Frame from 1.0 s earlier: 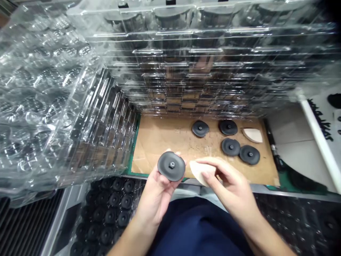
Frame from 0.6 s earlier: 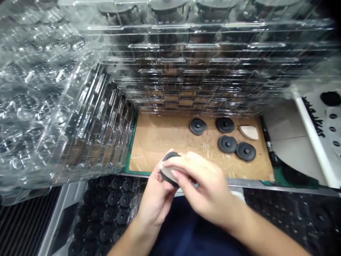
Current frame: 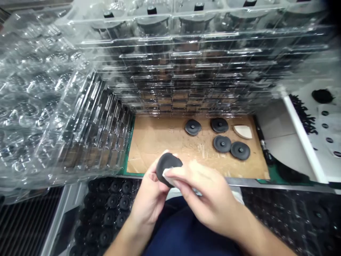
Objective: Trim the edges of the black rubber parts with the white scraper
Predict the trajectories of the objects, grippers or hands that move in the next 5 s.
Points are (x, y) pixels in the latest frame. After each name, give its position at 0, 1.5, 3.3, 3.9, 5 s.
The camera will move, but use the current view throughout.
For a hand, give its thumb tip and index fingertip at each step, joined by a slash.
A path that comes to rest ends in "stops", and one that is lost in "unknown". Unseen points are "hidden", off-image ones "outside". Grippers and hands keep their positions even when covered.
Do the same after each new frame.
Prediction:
black oval rubber part: (168, 169) (175, 181) (177, 212) (178, 179) (155, 188)
white wedge-shaped scraper: (169, 176) hidden hidden (203, 161) (188, 185)
left hand: (177, 182)/(170, 154) (173, 194)/(178, 161) (175, 214)/(183, 170) (176, 187)/(178, 160) (153, 196)/(160, 167)
right hand: (182, 184)/(169, 181) (193, 179)/(177, 180) (183, 196)/(163, 202) (203, 165)/(194, 151) (189, 175)/(184, 173)

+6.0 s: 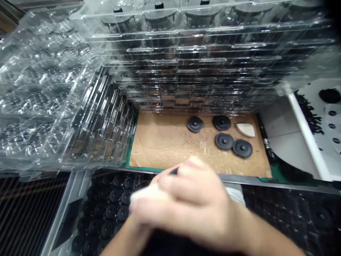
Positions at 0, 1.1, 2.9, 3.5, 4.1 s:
black oval rubber part: hidden (162, 170) hidden (170, 172) (168, 164)
white wedge-shaped scraper: (143, 197) (157, 189) (178, 154) (163, 160) (189, 162)
left hand: (168, 182)/(183, 176) (164, 179)/(167, 155) unknown
right hand: (172, 190)/(153, 189) (166, 187)/(152, 183) (190, 159)/(172, 160) (179, 162)/(166, 153) (193, 161)/(183, 157)

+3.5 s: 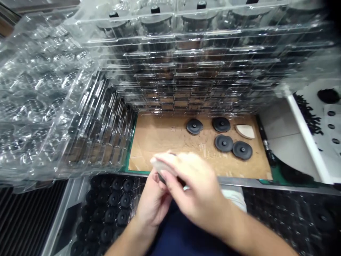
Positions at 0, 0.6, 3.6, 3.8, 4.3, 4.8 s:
black oval rubber part: (169, 178) (167, 170) hidden hidden hidden hidden
white wedge-shaped scraper: (162, 167) (190, 167) (183, 146) stops
right hand: (179, 169)/(165, 160) (193, 167)/(183, 162) (203, 157)/(196, 159) unknown

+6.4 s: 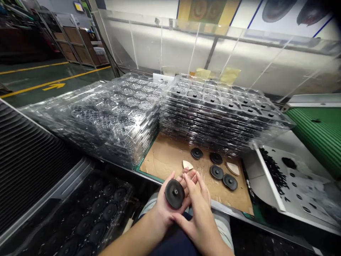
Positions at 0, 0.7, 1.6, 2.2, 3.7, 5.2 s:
white wedge-shaped scraper: (187, 165) (187, 165) (191, 166) (198, 159) (193, 179) (205, 160)
black oval rubber part: (174, 193) (176, 168) (178, 157) (196, 160) (188, 157) (202, 160)
left hand: (176, 172)/(188, 168) (168, 160)/(178, 163) (176, 154)/(176, 152) (201, 160)/(197, 155) (186, 153)/(184, 151) (205, 165)/(201, 158)
right hand: (174, 209)/(185, 176) (174, 178)/(181, 155) (191, 163)/(188, 161) (204, 161)/(197, 152) (195, 181)/(194, 174) (207, 161)/(200, 157)

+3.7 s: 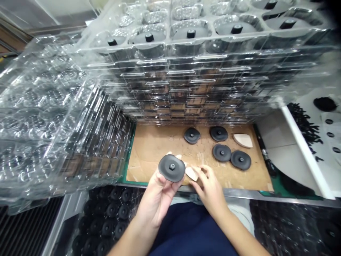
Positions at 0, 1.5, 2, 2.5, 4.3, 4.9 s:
white wedge-shaped scraper: (191, 174) (189, 195) (197, 178) (203, 165) (171, 196) (218, 170)
black oval rubber part: (172, 168) (188, 184) (191, 194) (195, 205) (189, 199) (186, 182)
left hand: (163, 172)/(167, 152) (192, 211)/(189, 169) unknown
right hand: (193, 178)/(192, 167) (195, 200)/(179, 196) (212, 203)/(187, 198) (210, 171)/(198, 160) (207, 193)/(186, 187) (214, 179)/(205, 166)

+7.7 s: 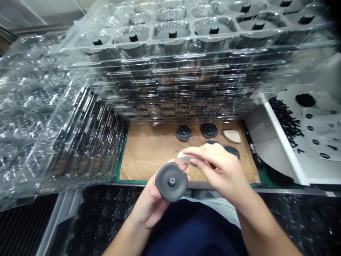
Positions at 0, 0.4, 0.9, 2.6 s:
white wedge-shaped scraper: (185, 157) (195, 161) (153, 183) (146, 186)
black oval rubber part: (172, 182) (170, 176) (170, 171) hidden
left hand: (157, 190)/(177, 163) (158, 184)/(171, 159) (167, 189)/(171, 162) unknown
right hand: (191, 161)/(179, 157) (193, 165)/(187, 159) (170, 192)/(157, 185) (170, 179)/(155, 182)

